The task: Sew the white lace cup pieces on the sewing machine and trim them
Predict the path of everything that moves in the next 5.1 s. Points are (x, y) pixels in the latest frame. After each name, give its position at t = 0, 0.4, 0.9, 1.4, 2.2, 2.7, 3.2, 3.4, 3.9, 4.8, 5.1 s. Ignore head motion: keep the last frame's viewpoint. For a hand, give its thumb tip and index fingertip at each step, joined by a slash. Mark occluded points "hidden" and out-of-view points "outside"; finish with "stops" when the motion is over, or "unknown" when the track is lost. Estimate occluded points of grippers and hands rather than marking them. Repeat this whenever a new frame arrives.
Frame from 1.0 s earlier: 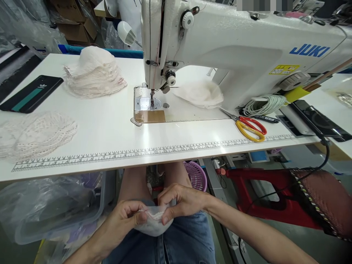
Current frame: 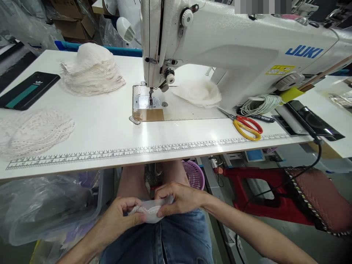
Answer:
white lace cup piece: (151, 211) (146, 211) (150, 215) (149, 225) (146, 223) (142, 225) (141, 143) (157, 148) (145, 169) (158, 133) (161, 143)
white lace cup piece: hidden hidden hidden hidden hidden hidden (76, 146) (88, 135) stops
left hand: (150, 215)/(149, 216) (146, 216)/(141, 219) (146, 217)/(139, 223) (152, 227)/(150, 229) (146, 225)/(145, 228) (146, 220)/(141, 221) (82, 101)/(78, 105) (137, 133)/(136, 112) (162, 147)/(163, 152) (153, 147)/(160, 150) (152, 161)/(163, 157)
right hand: (158, 224)/(160, 213) (155, 219)/(156, 215) (164, 221)/(161, 213) (162, 220)/(159, 218) (157, 222)/(154, 216) (155, 205)/(152, 209) (174, 124)/(170, 140) (176, 120)/(171, 134) (171, 183)/(161, 136) (178, 137)/(176, 143) (170, 139)/(161, 141)

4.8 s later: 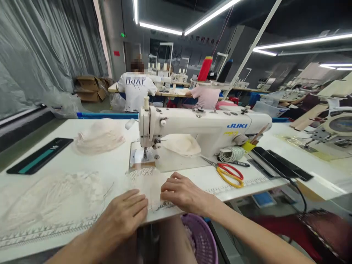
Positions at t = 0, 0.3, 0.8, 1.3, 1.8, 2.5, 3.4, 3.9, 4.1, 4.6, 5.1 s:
white lace cup piece: (150, 192) (153, 202) (147, 200) (148, 197) (152, 200) (152, 198) (148, 194) stops
left hand: (145, 210)/(152, 212) (144, 226)/(155, 219) (142, 224)/(154, 218) (149, 219)/(154, 214) (149, 217)/(156, 217) (148, 214)/(156, 213) (143, 213)/(152, 208) (145, 212)/(155, 207) (145, 214)/(155, 208) (146, 214)/(154, 208) (145, 213)/(152, 210)
right hand: (168, 196)/(166, 202) (160, 198)/(153, 200) (156, 205)/(155, 212) (183, 216)/(184, 224) (165, 232)/(161, 232) (190, 224)/(196, 227) (168, 207)/(160, 210) (170, 213)/(165, 211) (174, 212)/(170, 208) (160, 220)/(157, 215) (165, 215)/(159, 216)

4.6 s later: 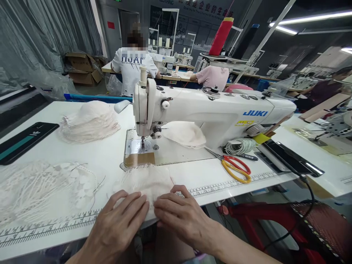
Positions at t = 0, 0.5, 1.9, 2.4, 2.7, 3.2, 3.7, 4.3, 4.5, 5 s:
white lace cup piece: (147, 189) (147, 189) (140, 150) (139, 141) (140, 141) (142, 143) (141, 143) (137, 144) (137, 144) (139, 140)
left hand: (141, 213)/(151, 205) (139, 212)/(148, 207) (151, 171)/(146, 158) (150, 155)/(147, 145) (148, 152)/(145, 146) (146, 148)/(147, 150) (144, 151)/(146, 154) (142, 156)/(142, 157) (140, 155)/(140, 158) (139, 148)/(140, 147)
right hand: (157, 220)/(154, 214) (164, 215)/(156, 215) (152, 144)/(147, 142) unknown

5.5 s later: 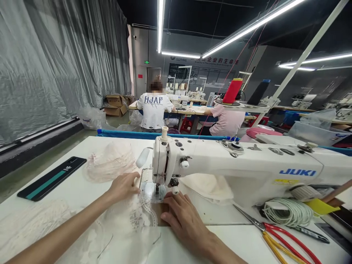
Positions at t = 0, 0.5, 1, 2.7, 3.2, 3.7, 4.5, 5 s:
white lace cup piece: (135, 213) (135, 231) hidden hidden hidden hidden hidden hidden
white lace cup piece: (77, 242) (77, 242) (77, 242) (96, 230) (113, 248) outside outside outside
left hand: (139, 187)/(140, 179) (146, 208)/(145, 203) unknown
right hand: (164, 211)/(164, 206) (159, 252)/(160, 215) unknown

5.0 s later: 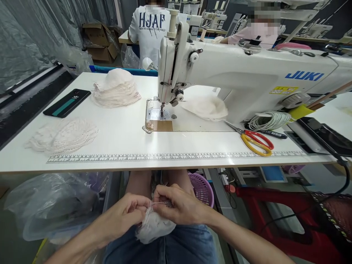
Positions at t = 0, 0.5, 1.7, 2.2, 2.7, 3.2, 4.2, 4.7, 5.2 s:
white lace cup piece: (154, 225) (152, 217) (147, 220) (147, 220) (148, 222) (149, 226) (149, 222) (148, 224) (146, 227)
left hand: (154, 213)/(152, 222) (149, 219)/(149, 228) (148, 219)/(141, 226) (146, 220)/(140, 227) (143, 222)/(135, 232) (140, 230)/(131, 235) (142, 228)/(131, 235) (139, 228)/(126, 241) (140, 234)/(127, 248)
right hand: (154, 208)/(159, 209) (163, 220)/(161, 212) (156, 223)/(153, 218) (156, 223)/(154, 217) (158, 225)/(158, 219) (159, 220)/(155, 224) (175, 231)/(163, 215) (167, 220)/(162, 218) (164, 220)/(160, 222)

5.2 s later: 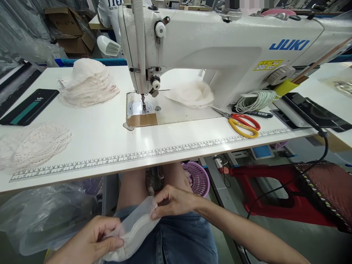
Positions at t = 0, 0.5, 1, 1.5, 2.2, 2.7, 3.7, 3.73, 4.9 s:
white lace cup piece: (134, 230) (139, 233) (138, 229) (122, 204) (131, 215) (135, 217) (132, 226) (132, 225) (130, 228)
left hand: (129, 238)/(117, 254) (128, 244)/(125, 257) (130, 235)/(115, 252) (122, 189)/(122, 194) (127, 222)/(127, 217) (131, 226)/(123, 234) (124, 231)/(127, 243) (124, 233)/(128, 243) (125, 232)/(117, 245)
right hand: (152, 221)/(151, 221) (149, 217)/(148, 220) (145, 205)/(155, 205) (116, 238)/(112, 219) (132, 204)/(137, 213) (145, 203)/(144, 217) (145, 210)/(149, 208) (145, 209)/(149, 207) (133, 219)/(141, 220)

